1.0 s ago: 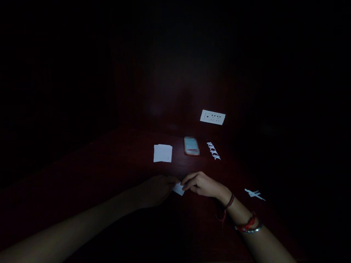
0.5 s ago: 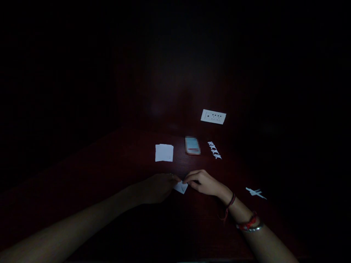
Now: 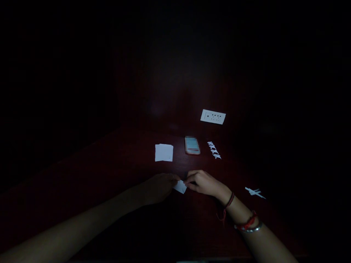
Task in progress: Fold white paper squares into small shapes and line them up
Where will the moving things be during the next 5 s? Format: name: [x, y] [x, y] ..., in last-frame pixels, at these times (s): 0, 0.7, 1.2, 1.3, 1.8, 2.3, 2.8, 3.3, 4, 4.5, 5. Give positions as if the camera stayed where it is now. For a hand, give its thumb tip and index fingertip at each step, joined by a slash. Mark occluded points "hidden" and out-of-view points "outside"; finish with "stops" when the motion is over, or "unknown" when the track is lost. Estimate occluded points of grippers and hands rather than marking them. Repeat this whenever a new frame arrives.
folded white paper: [180, 187] [181, 187] [180, 186] [180, 186] [180, 182] [183, 183] [187, 187] [188, 186] [184, 180] stops
right hand: [189, 186]/[185, 186] [189, 186]/[181, 182] [193, 186]/[188, 188] [193, 186]/[189, 188] [189, 185]/[185, 183] [190, 183]/[187, 183] [191, 178]/[189, 180] [192, 179]/[191, 178] [193, 195]/[186, 185] [193, 192]/[186, 185] [194, 185]/[187, 182]

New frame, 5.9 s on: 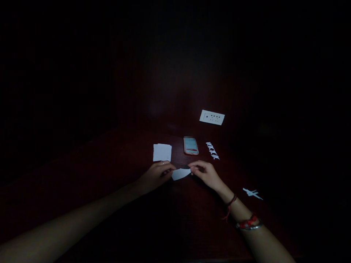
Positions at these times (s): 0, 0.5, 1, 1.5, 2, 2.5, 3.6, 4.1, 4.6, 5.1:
folded white paper: [180, 174] [181, 180] [181, 180] [184, 180] [185, 180] [185, 180] [182, 178] stops
left hand: [172, 172]/[177, 172] [168, 186]/[182, 186] [163, 187]/[181, 188] [163, 189]/[183, 187] [165, 191]/[186, 186] [166, 192]/[187, 187] [165, 190]/[184, 185] [165, 191]/[183, 185] [165, 191]/[183, 188] [164, 186]/[182, 187]
right hand: [192, 169]/[188, 167] [191, 181]/[185, 182] [189, 183]/[187, 184] [188, 179]/[188, 175] [189, 178]/[189, 176] [188, 177]/[189, 179] [188, 181]/[186, 182] [190, 182]/[183, 184] [191, 184]/[183, 187] [189, 186]/[180, 188]

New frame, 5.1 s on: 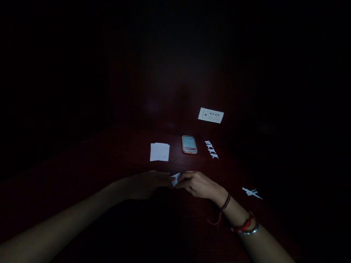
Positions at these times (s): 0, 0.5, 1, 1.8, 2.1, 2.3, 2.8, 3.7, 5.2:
folded white paper: [175, 179] [176, 181] [175, 180] [175, 179] [175, 178] [175, 178] [176, 179] [176, 179] [178, 171]
left hand: [157, 187]/[176, 188] [158, 186]/[175, 189] [156, 187]/[173, 189] [154, 187]/[173, 187] [158, 188]/[176, 186] [157, 188]/[175, 186] [157, 187]/[175, 188] [155, 186]/[174, 187] [173, 171]/[173, 170]
right hand: [184, 187]/[174, 189] [187, 184]/[179, 189] [190, 184]/[180, 189] [188, 184]/[177, 187] [187, 185]/[175, 187] [188, 184]/[175, 187] [192, 182]/[181, 185] [192, 180]/[184, 183] [182, 174]/[179, 162]

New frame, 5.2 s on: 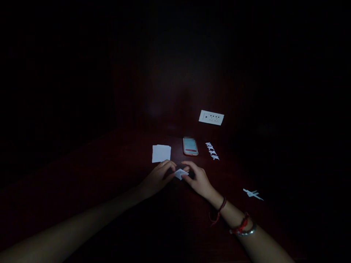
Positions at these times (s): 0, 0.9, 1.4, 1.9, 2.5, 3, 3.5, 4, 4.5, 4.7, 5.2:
folded white paper: [180, 174] [179, 173] [178, 177] [173, 177] [178, 177] [178, 180] [182, 173] [177, 175] [177, 178] stops
left hand: [176, 174]/[176, 173] [173, 172]/[176, 173] [176, 176]/[178, 177] [166, 175]/[169, 177] [173, 173]/[176, 175] [174, 175]/[177, 178] [171, 173]/[174, 170] [172, 173]/[172, 177] [175, 173]/[178, 175] [175, 174]/[178, 176] [175, 176]/[179, 178]
right hand: [184, 176]/[181, 165] [186, 174]/[183, 174] [183, 178]/[180, 178] [194, 172]/[192, 172] [184, 176]/[181, 176] [183, 178]/[179, 178] [191, 168]/[188, 170] [185, 175]/[182, 169] [183, 176]/[180, 176] stops

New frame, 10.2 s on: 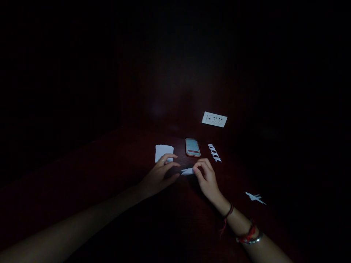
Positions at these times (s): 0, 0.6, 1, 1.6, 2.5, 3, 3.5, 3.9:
folded white paper: [188, 172] [181, 181] [180, 186] [179, 189] [179, 188] [182, 187] [181, 182] [182, 181]
left hand: [177, 174]/[180, 169] [178, 179]/[176, 181] [177, 182]/[177, 184] [172, 183]/[177, 179] [173, 185]/[180, 185] [174, 197]/[177, 191] [169, 179]/[178, 168] [169, 177]/[178, 168]
right hand: [196, 168]/[194, 170] [186, 181]/[182, 176] [185, 183]/[181, 181] [191, 189]/[187, 190] [188, 196]/[183, 192] [191, 185]/[188, 187] [193, 183]/[188, 180] [188, 188]/[184, 180]

